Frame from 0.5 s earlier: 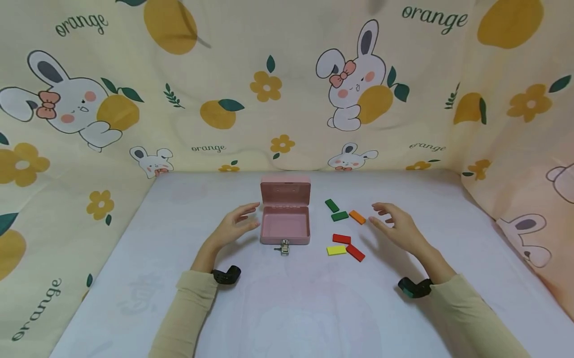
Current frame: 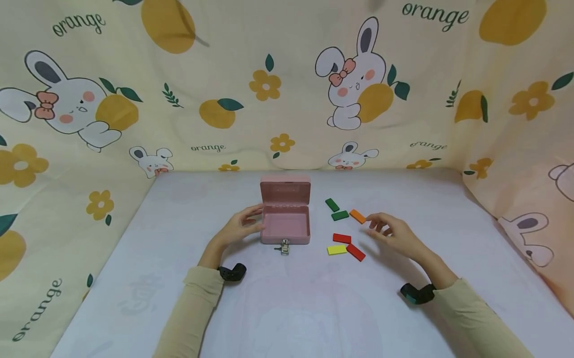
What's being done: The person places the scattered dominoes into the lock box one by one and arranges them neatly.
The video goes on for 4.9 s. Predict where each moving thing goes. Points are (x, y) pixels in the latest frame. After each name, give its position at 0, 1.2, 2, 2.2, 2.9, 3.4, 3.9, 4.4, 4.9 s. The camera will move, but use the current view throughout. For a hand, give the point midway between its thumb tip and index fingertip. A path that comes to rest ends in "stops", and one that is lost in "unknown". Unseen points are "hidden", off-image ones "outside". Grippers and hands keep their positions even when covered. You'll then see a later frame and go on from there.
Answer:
right hand: (372, 227) (367, 215) (362, 216) (362, 217) (364, 216) (366, 214) (364, 213) (362, 210) (355, 211)

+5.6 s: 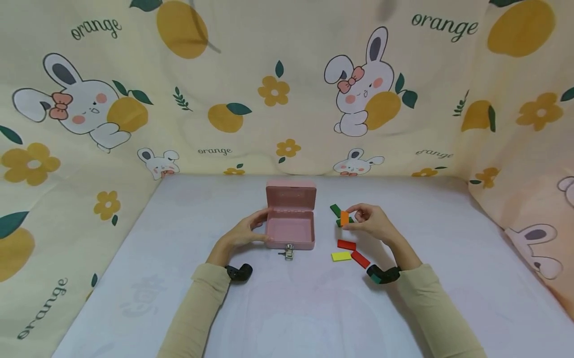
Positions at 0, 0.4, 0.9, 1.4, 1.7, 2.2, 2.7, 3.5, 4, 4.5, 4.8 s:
orange domino: (344, 218) (337, 221) (330, 222) (323, 221) (320, 221) (313, 219) (307, 219) (297, 220) (294, 219) (288, 221) (285, 221)
right hand: (350, 220) (344, 223) (336, 224) (328, 223) (325, 223) (319, 221) (313, 220) (303, 222) (299, 220) (294, 222) (291, 222)

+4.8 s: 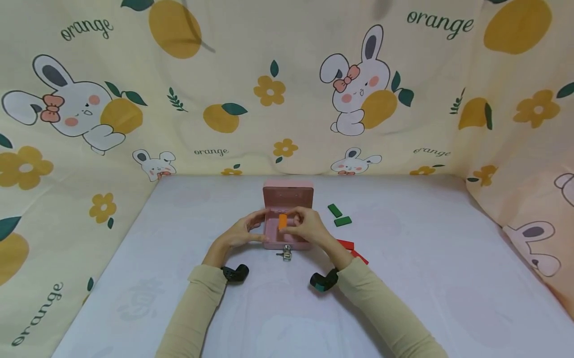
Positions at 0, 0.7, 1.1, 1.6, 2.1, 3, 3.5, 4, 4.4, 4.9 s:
orange domino: (283, 222) (276, 224) (274, 225) (272, 226) (270, 227) stops
right hand: (288, 223) (282, 225) (280, 225) (278, 226) (276, 228) (275, 228) (278, 225) (281, 228) (286, 229) (297, 226)

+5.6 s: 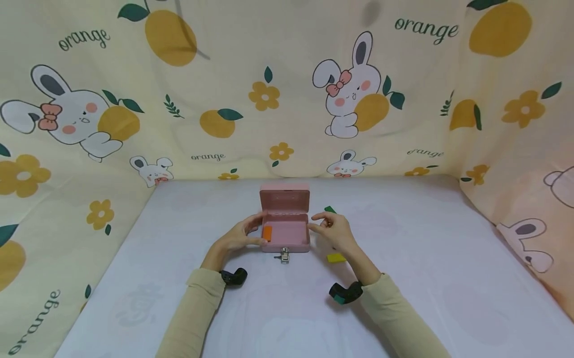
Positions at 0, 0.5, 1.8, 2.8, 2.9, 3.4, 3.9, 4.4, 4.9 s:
right hand: (316, 222) (330, 220) (346, 223) (347, 225) (347, 225) (346, 224) stops

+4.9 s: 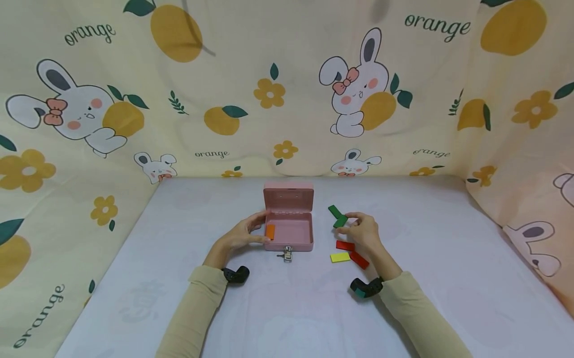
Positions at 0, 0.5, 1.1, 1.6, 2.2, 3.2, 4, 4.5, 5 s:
green domino: (340, 221) (337, 221) (329, 220) (322, 220) (316, 220) (301, 220) (290, 222) (286, 224) (282, 226)
right hand: (346, 222) (342, 221) (335, 220) (329, 220) (322, 221) (307, 220) (297, 223) (292, 224) (287, 226)

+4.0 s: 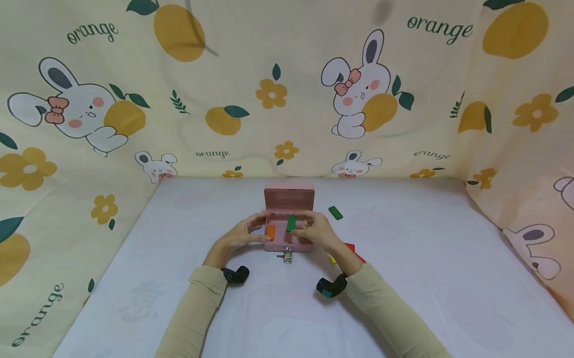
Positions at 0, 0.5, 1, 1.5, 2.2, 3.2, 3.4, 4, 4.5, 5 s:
green domino: (291, 223) (286, 225) (282, 226) (279, 229) stops
right hand: (297, 224) (292, 225) (287, 226) (284, 229) (281, 232) (290, 226) (293, 226) (305, 228) (313, 227) (322, 235)

